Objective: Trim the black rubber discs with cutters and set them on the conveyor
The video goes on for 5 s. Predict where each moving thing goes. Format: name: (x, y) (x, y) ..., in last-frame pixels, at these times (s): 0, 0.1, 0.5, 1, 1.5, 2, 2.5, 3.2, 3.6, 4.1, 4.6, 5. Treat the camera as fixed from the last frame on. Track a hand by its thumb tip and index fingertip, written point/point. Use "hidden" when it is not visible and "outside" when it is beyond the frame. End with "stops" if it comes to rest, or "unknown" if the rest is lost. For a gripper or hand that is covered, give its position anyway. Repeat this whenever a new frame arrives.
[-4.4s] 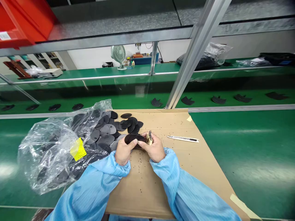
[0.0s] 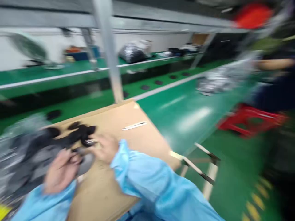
metal cutters with pale yellow handles: hidden (93, 143) (88, 149) (87, 148) (88, 147) (90, 146) (87, 151) (86, 158) (87, 158) (84, 161) (96, 143) (96, 141)
stack of black rubber discs: hidden hidden (68, 152) (67, 151) (67, 151) (64, 151) (67, 157) (69, 161) (71, 161) (61, 152) (59, 148) (74, 152)
black oval rubber disc: (86, 164) (86, 164) (86, 164) (86, 164) (86, 164) (86, 164) (86, 164) (86, 164) (86, 164) (86, 164) (88, 150) (86, 145)

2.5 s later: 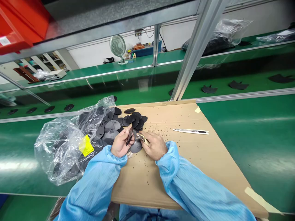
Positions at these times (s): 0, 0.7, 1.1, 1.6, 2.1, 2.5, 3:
metal cutters with pale yellow handles: (142, 138) (139, 143) (140, 143) (138, 144) (153, 135) (153, 133) (150, 135)
stack of black rubber discs: (130, 135) (131, 139) (131, 140) (127, 130) (127, 127) (135, 134) (137, 137)
black oval rubber disc: (136, 146) (136, 146) (136, 146) (136, 146) (144, 137) (143, 133) hidden
left hand: (130, 130)/(132, 127) (132, 131)/(134, 129) (131, 131)/(133, 129) (125, 128)/(125, 124) (129, 131)/(127, 127) (138, 136)/(139, 130) (139, 138)/(139, 134)
right hand: (143, 140)/(139, 133) (143, 145)/(137, 138) (144, 146)/(138, 140) (137, 149)/(134, 141) (145, 137)/(146, 137) (144, 135)/(147, 133) (141, 138)/(143, 132)

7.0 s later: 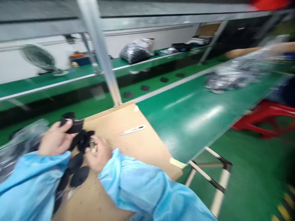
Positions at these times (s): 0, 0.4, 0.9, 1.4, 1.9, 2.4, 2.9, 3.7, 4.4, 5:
metal cutters with pale yellow handles: (94, 147) (86, 149) (86, 152) (88, 152) (89, 152) (90, 152) (91, 150) (89, 149) (93, 147) (93, 151)
stack of black rubber discs: (74, 126) (68, 155) (66, 158) (65, 158) (63, 156) (63, 156) (63, 154) (70, 151) (68, 152) (61, 154)
left hand: (69, 127)/(69, 124) (63, 152)/(65, 149) (65, 156)/(71, 148) (64, 155)/(69, 147) (64, 154)/(65, 147) (64, 155)/(65, 147) (64, 157)/(64, 148) (69, 157)/(71, 150) (69, 155)/(65, 152) (64, 156)/(58, 156)
right hand: (85, 151)/(90, 136) (85, 151)/(82, 140) (85, 155)/(81, 146) (91, 152)/(83, 147) (90, 153)/(84, 149) (91, 154)/(84, 149) (87, 154)/(83, 149) (78, 155)/(84, 157) (84, 152)/(85, 151) (92, 153)/(93, 151)

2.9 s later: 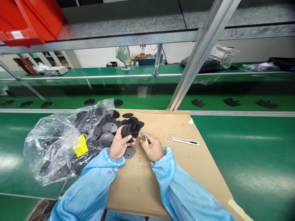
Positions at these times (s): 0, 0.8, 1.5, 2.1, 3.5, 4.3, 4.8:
left hand: (130, 134)/(127, 127) (133, 136)/(131, 131) (133, 135)/(127, 131) (130, 134)/(123, 131) (131, 135)/(127, 133) stops
right hand: (142, 141)/(139, 135) (140, 139)/(139, 142) (141, 138)/(140, 138) (143, 142)/(142, 141) (139, 145)/(142, 149) stops

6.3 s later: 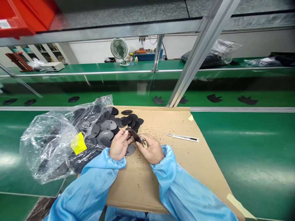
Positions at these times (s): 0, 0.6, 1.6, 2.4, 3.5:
metal cutters with pale yellow handles: (143, 142) (136, 142) (136, 143) (140, 140) (136, 145)
stack of black rubber discs: (134, 134) (126, 140) (128, 140) (122, 133) (120, 135)
left hand: (128, 131)/(130, 129) (129, 133)/(131, 135) (130, 132)/(130, 136) (122, 126)/(123, 130) (121, 128)/(124, 126)
right hand: (138, 142)/(136, 138) (136, 143)/(135, 137) (136, 144)/(135, 139) (138, 142)/(136, 141) (133, 146)/(130, 145)

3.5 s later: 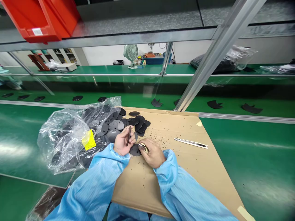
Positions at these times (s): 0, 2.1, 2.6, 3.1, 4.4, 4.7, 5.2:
metal cutters with pale yellow handles: (143, 147) (152, 142) (150, 141) (157, 139) (153, 141) stops
stack of black rubber discs: (129, 136) hidden (135, 138) (143, 138) (142, 139) (142, 139) (143, 142)
black oval rubber disc: (136, 150) (143, 141) (141, 141) hidden hidden hidden hidden
right hand: (141, 147)/(138, 146) (149, 145)/(144, 139) (143, 140)/(143, 138) (148, 139)/(148, 138) (144, 142)/(146, 141) (146, 142)/(146, 141) (143, 145)/(144, 138)

